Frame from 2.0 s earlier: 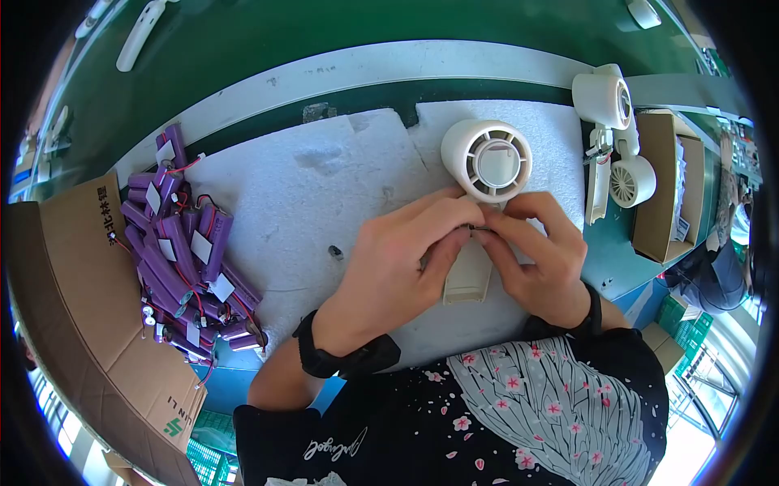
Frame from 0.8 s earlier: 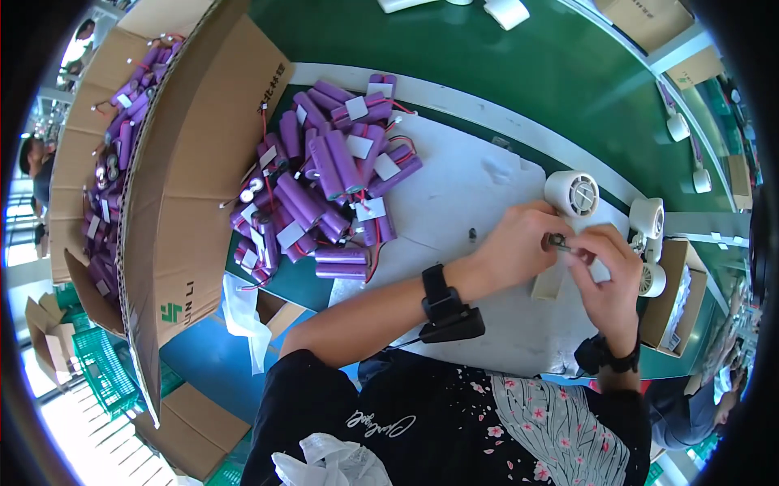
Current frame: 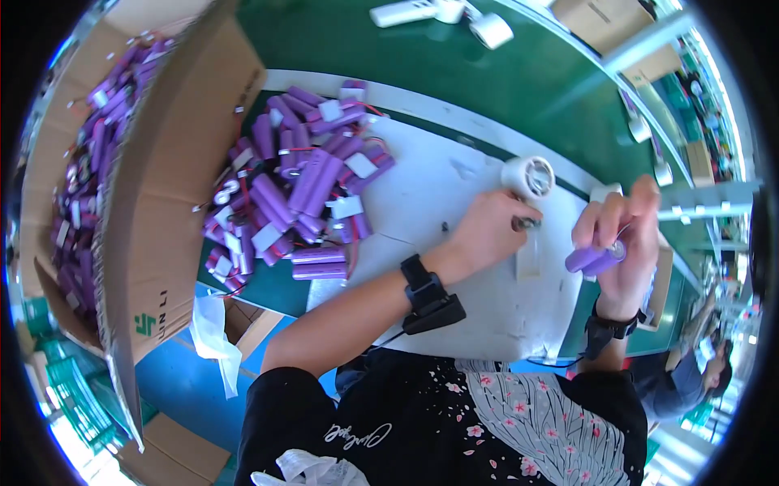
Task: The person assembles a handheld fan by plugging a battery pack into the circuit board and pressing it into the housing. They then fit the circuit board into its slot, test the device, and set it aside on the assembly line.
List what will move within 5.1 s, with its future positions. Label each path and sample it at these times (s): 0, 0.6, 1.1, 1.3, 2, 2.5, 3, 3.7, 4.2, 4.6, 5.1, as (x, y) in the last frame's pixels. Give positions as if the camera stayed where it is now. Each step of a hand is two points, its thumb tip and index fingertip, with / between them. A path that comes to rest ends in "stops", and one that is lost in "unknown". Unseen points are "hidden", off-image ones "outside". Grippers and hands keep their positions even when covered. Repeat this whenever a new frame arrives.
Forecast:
purple battery pack: (595, 258) (548, 256) hidden hidden hidden (550, 247) (547, 250) (547, 260) stops
left hand: (521, 230)/(538, 215) (514, 240)/(533, 218) (515, 241)/(530, 219) (513, 243)/(530, 221) (508, 242)/(531, 220) stops
right hand: (638, 200)/(620, 208) (540, 243)/(541, 242) (523, 254)/(527, 249) (526, 255)/(530, 245) (521, 252)/(525, 248) (525, 241)/(530, 217) (525, 239)/(530, 213) (549, 279)/(554, 268) (550, 276)/(553, 269) stops

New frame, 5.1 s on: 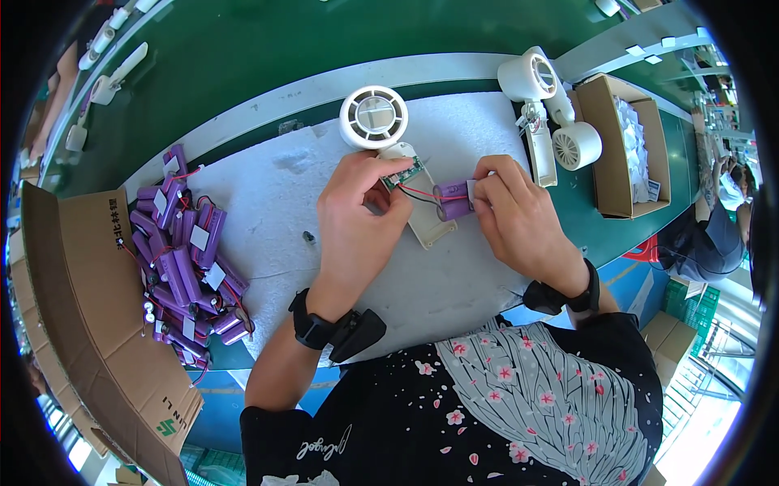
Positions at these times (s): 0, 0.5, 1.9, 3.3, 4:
white handheld fan with open handle: (393, 153) (340, 167) (290, 144) (323, 151) (286, 182)
purple battery pack: (461, 198) (458, 198) (436, 238) (407, 209) (382, 218)
small green circuit board: (402, 174) (398, 174) (415, 171) (404, 179) (401, 158)
left hand: (398, 194)/(405, 162) (393, 193)/(401, 160) (401, 191)/(413, 160) (410, 213)/(408, 158) (406, 186)/(402, 136)
right hand: (485, 206)/(482, 197) (507, 192)/(502, 146) (466, 272)/(427, 208) (442, 238)/(416, 189) (442, 222)/(407, 176)

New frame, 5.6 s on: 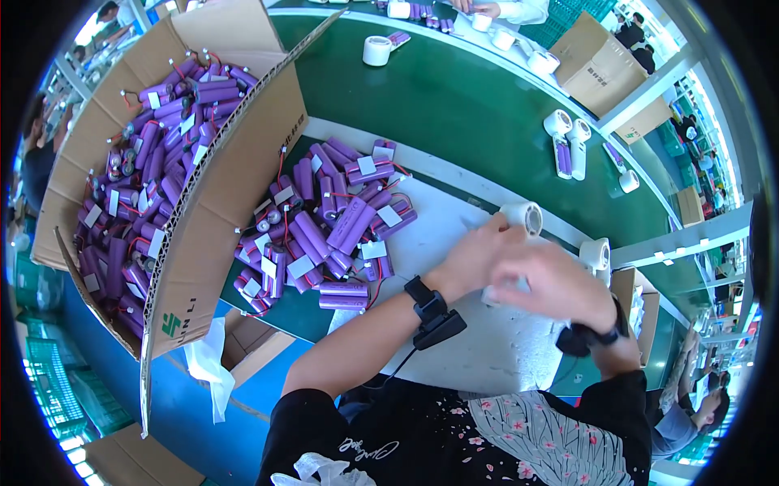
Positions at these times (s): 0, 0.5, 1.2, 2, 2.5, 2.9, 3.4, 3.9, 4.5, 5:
white handheld fan with open handle: (519, 233) (511, 285) (511, 292) (522, 262) (524, 272) stops
purple battery pack: (351, 225) (351, 225) (357, 225) (571, 251) (557, 283) (535, 303) (531, 308) (534, 306) stops
left hand: (516, 255)/(516, 235) (515, 272)/(520, 261) (514, 275)/(514, 267) (515, 278)/(512, 270) (504, 294)/(507, 278) (499, 303)/(510, 279) (488, 291)/(511, 286) (498, 297)/(516, 288) (508, 292)/(512, 283) (503, 287)/(505, 282)
right hand: (492, 286)/(501, 274) (409, 196)/(405, 192) (404, 190)/(408, 191) (608, 213)/(590, 229) (533, 278)/(543, 275) (512, 295)/(520, 288) (513, 306)/(520, 301) (514, 304)/(519, 298) (516, 303)/(519, 295) (516, 296)/(517, 289)

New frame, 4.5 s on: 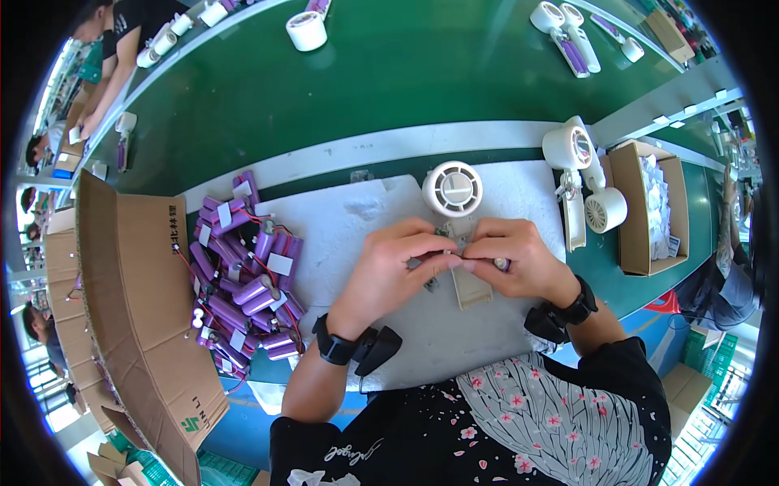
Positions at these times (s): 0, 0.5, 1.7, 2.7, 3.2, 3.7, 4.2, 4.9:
small green circuit board: (443, 247) (437, 236) (446, 246) (460, 242) (462, 241) (459, 242) (463, 240) (468, 247)
left hand: (449, 261)/(449, 248) (442, 254)/(443, 247) (430, 262)/(450, 234) (430, 259)/(443, 231) (434, 259)/(445, 235) (436, 257)/(446, 238) (434, 254)/(446, 238) (445, 267)/(453, 235)
right hand: (466, 268)/(464, 259) (464, 258)/(460, 251) (463, 261)/(463, 253) (457, 258)/(462, 229) (457, 259)/(466, 232) (462, 258)/(459, 229) (460, 253)/(460, 226) (470, 257)/(470, 237)

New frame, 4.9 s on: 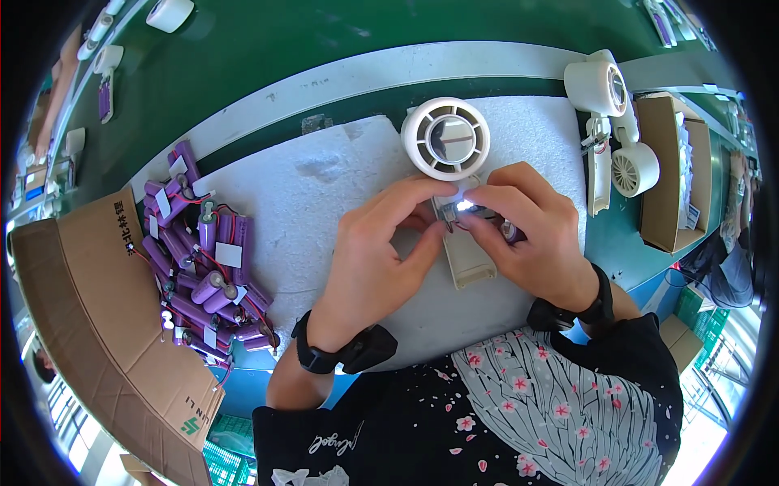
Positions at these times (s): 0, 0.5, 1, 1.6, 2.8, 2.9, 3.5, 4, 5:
white handheld fan with open handle: (454, 186) (453, 187) (454, 187) (454, 190) (427, 168) (426, 168) (427, 168) stops
purple battery pack: (512, 230) (510, 227) (511, 211) (523, 238) (497, 194) (496, 194) (498, 194) (498, 194) (501, 199)
small green circuit board: (467, 209) (463, 208) (469, 203) (468, 208) (443, 187) stops
left hand: (437, 233)/(447, 193) (428, 218)/(447, 186) (431, 220)/(466, 196) (443, 228)/(469, 206) (417, 211)/(443, 181) (416, 214)/(441, 181) unknown
right hand: (469, 220)/(471, 197) (468, 221)/(468, 197) (468, 224)/(477, 166) (504, 266)/(474, 177) (516, 211)/(519, 197) (516, 212)/(518, 198) (521, 210)/(520, 196) (522, 209)/(524, 204) (496, 225)/(486, 177)

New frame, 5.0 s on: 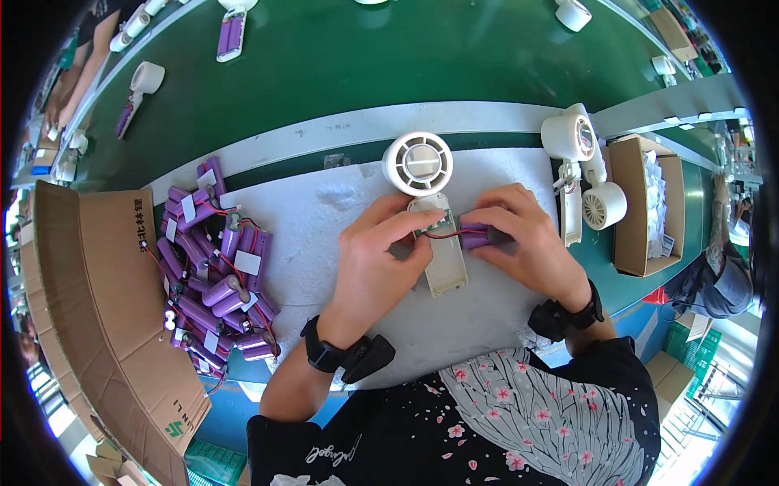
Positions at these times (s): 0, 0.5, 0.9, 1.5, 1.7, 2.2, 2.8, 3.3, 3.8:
white handheld fan with open handle: (428, 205) (428, 203) (429, 203) (426, 206) (426, 205) (426, 204) (428, 199) (445, 207) (448, 204)
purple battery pack: (484, 233) (488, 285) (487, 288) (449, 269) (450, 269) (443, 261) (443, 255) (456, 268) (459, 262)
small green circuit board: (433, 221) (439, 220) (439, 220) (440, 220) (440, 220) (436, 220) (434, 217) (444, 234) (446, 229)
left hand: (419, 238)/(437, 212) (419, 238)/(437, 210) (428, 245)/(439, 212) (427, 238)/(440, 211) (424, 236)/(437, 212) (431, 252)/(439, 212) (431, 256)/(439, 201) (451, 256)/(457, 209) (457, 252)/(466, 208)
right hand: (480, 256)/(472, 214) (506, 319)/(456, 250) (497, 329)/(464, 247) (455, 299)/(443, 248) (457, 303)/(449, 260) (457, 295)/(465, 272) (448, 285)/(448, 234) (455, 250)/(459, 235) (473, 285)/(457, 243)

